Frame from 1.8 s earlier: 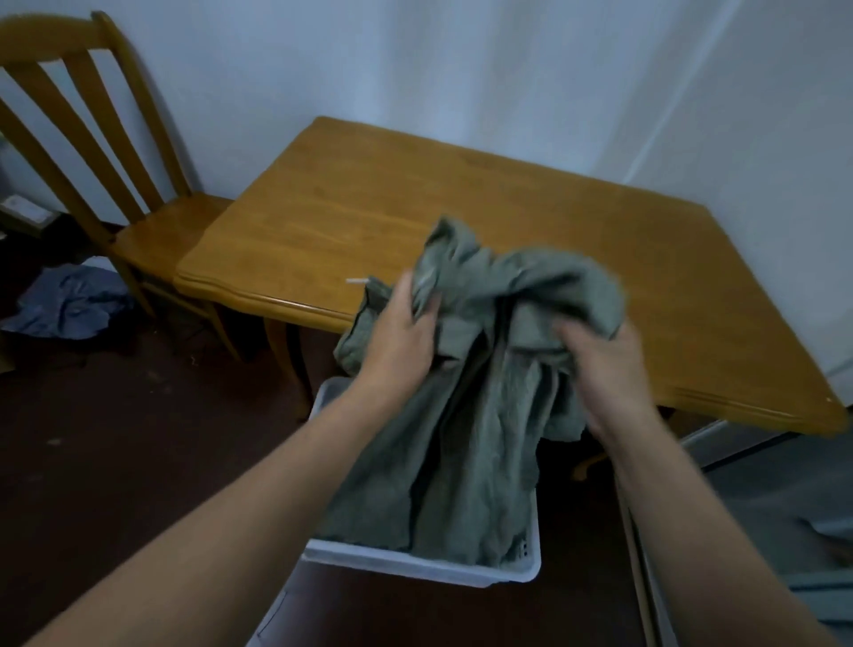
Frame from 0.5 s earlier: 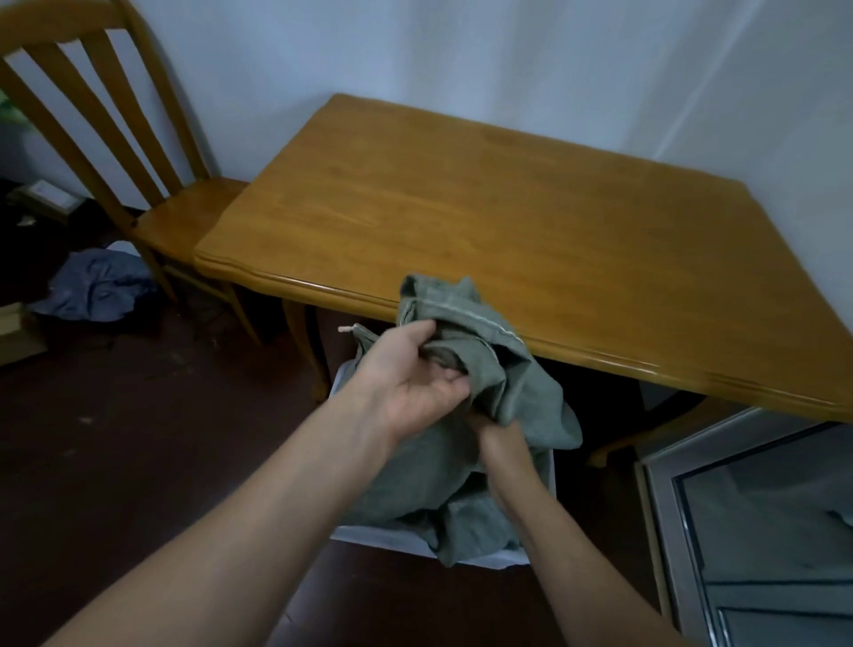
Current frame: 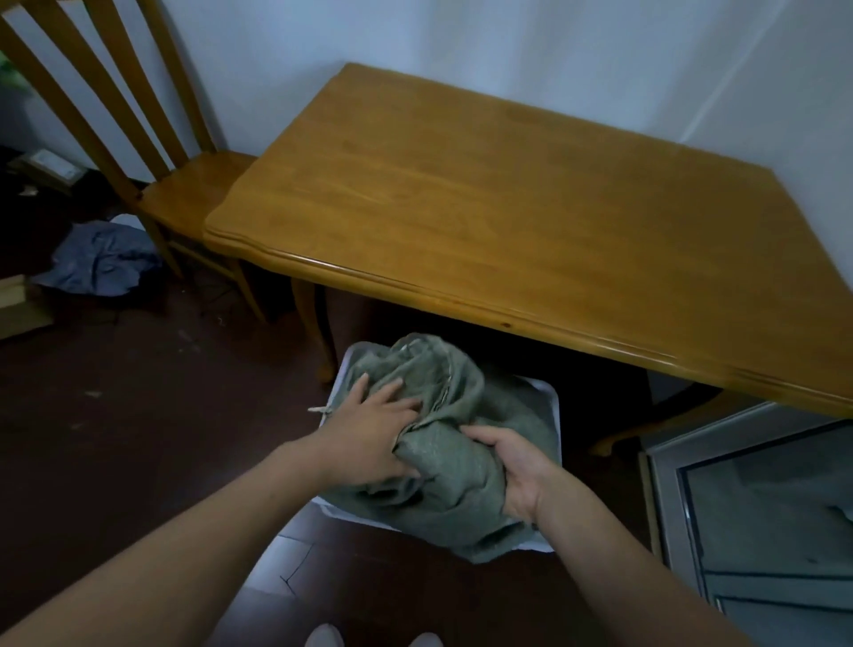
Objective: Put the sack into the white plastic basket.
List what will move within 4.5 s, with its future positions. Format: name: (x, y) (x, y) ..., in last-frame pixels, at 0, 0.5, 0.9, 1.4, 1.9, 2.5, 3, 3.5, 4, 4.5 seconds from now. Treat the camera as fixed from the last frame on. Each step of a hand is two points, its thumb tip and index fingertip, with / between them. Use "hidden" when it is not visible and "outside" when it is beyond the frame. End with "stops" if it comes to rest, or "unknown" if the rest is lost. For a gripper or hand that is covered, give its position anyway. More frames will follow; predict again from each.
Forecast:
green woven sack: (446, 447) (448, 450) (459, 440) (452, 454) (483, 402) (461, 421) (452, 450) (450, 445) (451, 439) (445, 430)
left hand: (424, 472)/(431, 408) (454, 420)/(422, 422) (429, 451)/(420, 447) (443, 482)/(418, 470) (487, 341)/(486, 321) (454, 354)/(444, 370) (453, 381)/(413, 397) (427, 448)/(408, 448) (452, 430)/(440, 432) (427, 424)/(415, 405)
right hand: (455, 430)/(434, 447) (467, 466)/(465, 460) (485, 450)/(488, 428) (489, 449)/(481, 463) (591, 316)/(567, 326) (487, 437)/(570, 353) (490, 424)/(512, 444) (479, 434)/(504, 399) (463, 458)/(476, 425) (479, 423)/(478, 419)

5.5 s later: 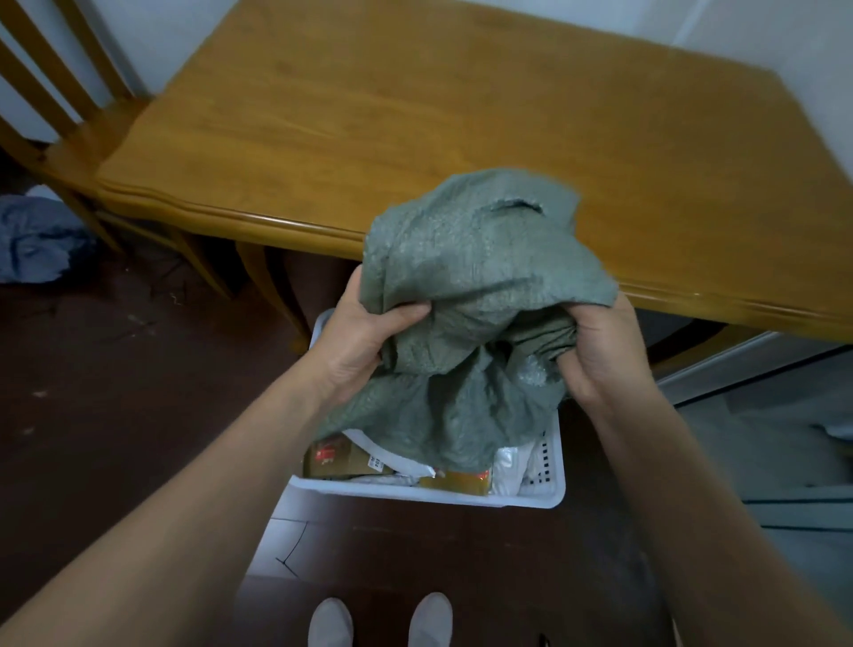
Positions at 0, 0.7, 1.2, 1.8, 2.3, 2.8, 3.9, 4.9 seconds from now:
green woven sack: (473, 313) (433, 423) (435, 426) (439, 415) (458, 388) (453, 346) (378, 450) (417, 462)
left hand: (431, 313)/(407, 262) (432, 476)/(416, 362) (401, 436)/(404, 427) (391, 407)/(396, 380) (395, 366)/(403, 348) (348, 336)/(360, 292) (335, 532)/(356, 522) (382, 464)/(411, 445)
right hand: (537, 287)/(541, 262) (474, 425)/(473, 428) (486, 389)/(489, 417) (528, 397)/(519, 404) (556, 365)/(547, 358) (576, 328)/(566, 308) (417, 425)/(423, 420) (564, 281)/(521, 273)

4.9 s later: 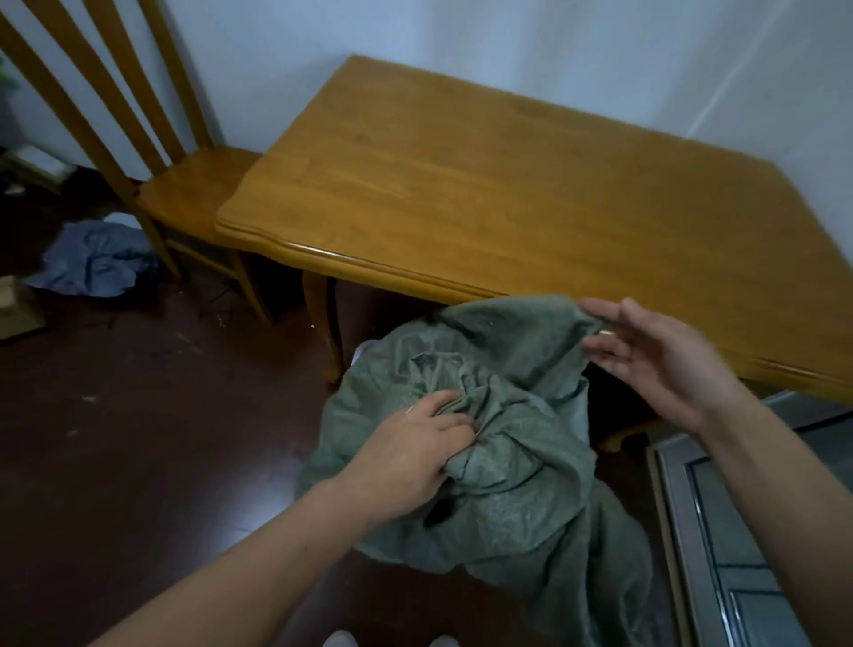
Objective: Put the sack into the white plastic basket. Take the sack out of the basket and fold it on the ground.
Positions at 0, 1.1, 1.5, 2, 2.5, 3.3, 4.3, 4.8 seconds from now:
green woven sack: (482, 460) (298, 566) outside outside outside outside (184, 642) (180, 637)
left hand: (455, 458)/(476, 447) (140, 565)/(150, 512) outside outside outside outside outside/(179, 645) outside/(169, 625)
right hand: (615, 320)/(576, 313) (376, 496)/(347, 519) (50, 568)/(70, 549) outside outside outside outside outside

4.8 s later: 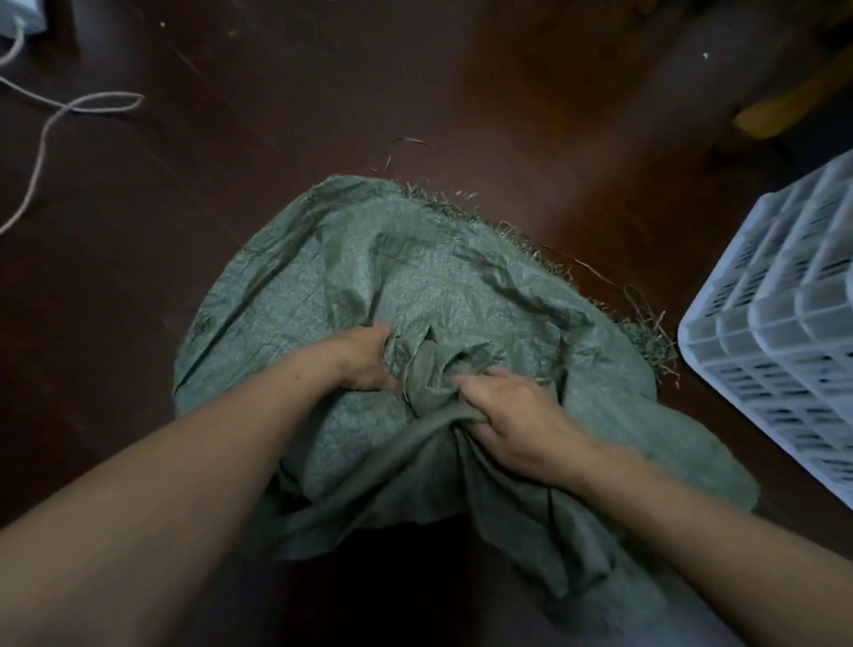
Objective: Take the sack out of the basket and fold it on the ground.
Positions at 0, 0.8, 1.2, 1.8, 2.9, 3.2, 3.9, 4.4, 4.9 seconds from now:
green woven sack: (433, 374) (463, 337) (458, 353) (377, 397) (360, 301) (361, 287) (353, 288) (289, 188) (282, 160)
left hand: (407, 396)/(393, 347) (414, 388)/(419, 303) (424, 408)/(426, 359) (362, 521)/(388, 370) (398, 367)/(394, 258) (398, 344)/(399, 244) (331, 364)/(348, 255) (284, 249)/(276, 147) (278, 214)/(273, 117)
right hand: (460, 409)/(467, 412) (642, 309)/(639, 301) (647, 315)/(608, 321) (420, 403)/(420, 398) (449, 258)/(471, 213) (435, 362)/(456, 276) (438, 336)/(437, 271) (373, 235)/(378, 173) (364, 208)/(374, 147)

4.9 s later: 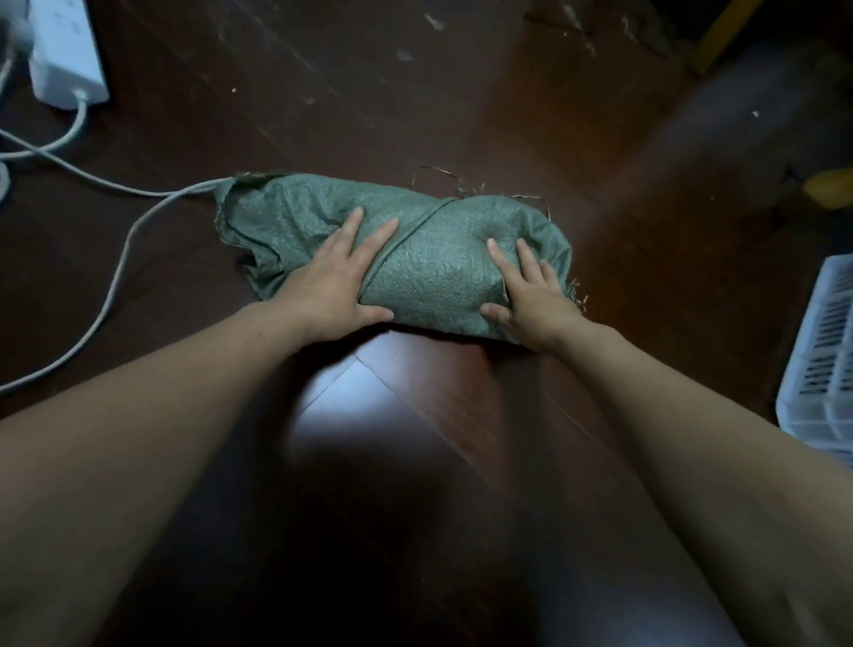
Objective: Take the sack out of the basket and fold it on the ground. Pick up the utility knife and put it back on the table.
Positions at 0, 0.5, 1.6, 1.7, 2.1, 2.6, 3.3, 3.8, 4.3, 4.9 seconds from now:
green woven sack: (397, 256) (397, 240) (399, 267) (397, 268) (396, 276) (378, 302) (353, 305) (343, 303) (341, 330) (626, 371)
left hand: (394, 316)/(394, 214) (381, 299)/(396, 199) (390, 322)/(397, 223) (391, 323)/(395, 224) (387, 328)/(393, 231) (388, 352)/(377, 256) (372, 358)/(346, 262) (361, 356)/(334, 258) (402, 361)/(368, 247) (813, 481)/outside
right hand: (482, 304)/(491, 238) (475, 300)/(493, 236) (503, 313)/(502, 241) (504, 313)/(502, 241) (507, 323)/(502, 243) (503, 328)/(491, 249) (489, 319)/(467, 241) (485, 315)/(461, 235) (519, 312)/(487, 229) outside

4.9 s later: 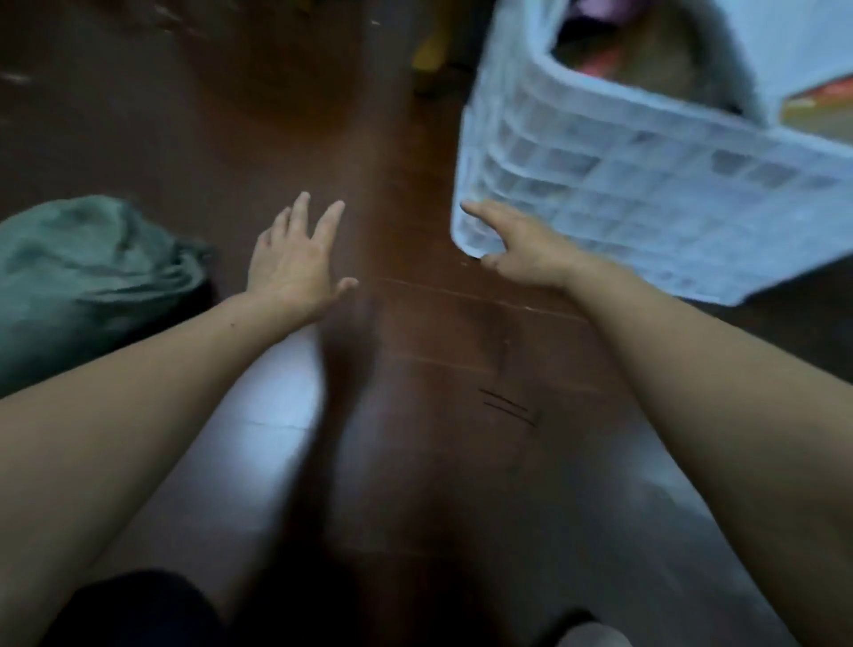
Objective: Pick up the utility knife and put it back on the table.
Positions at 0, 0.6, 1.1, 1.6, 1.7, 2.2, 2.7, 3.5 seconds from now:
green and black utility knife: hidden outside (840, 522) (809, 451) (819, 439) outside hidden outside
left hand: (358, 277)/(335, 195) (785, 383)/(782, 322) (820, 455)/(800, 417) (789, 433)/(752, 403) (788, 429)/(744, 400) outside unknown
right hand: (484, 261)/(464, 201) outside (833, 531)/(852, 534) (806, 461)/(823, 464) (817, 448)/(832, 451) outside unknown

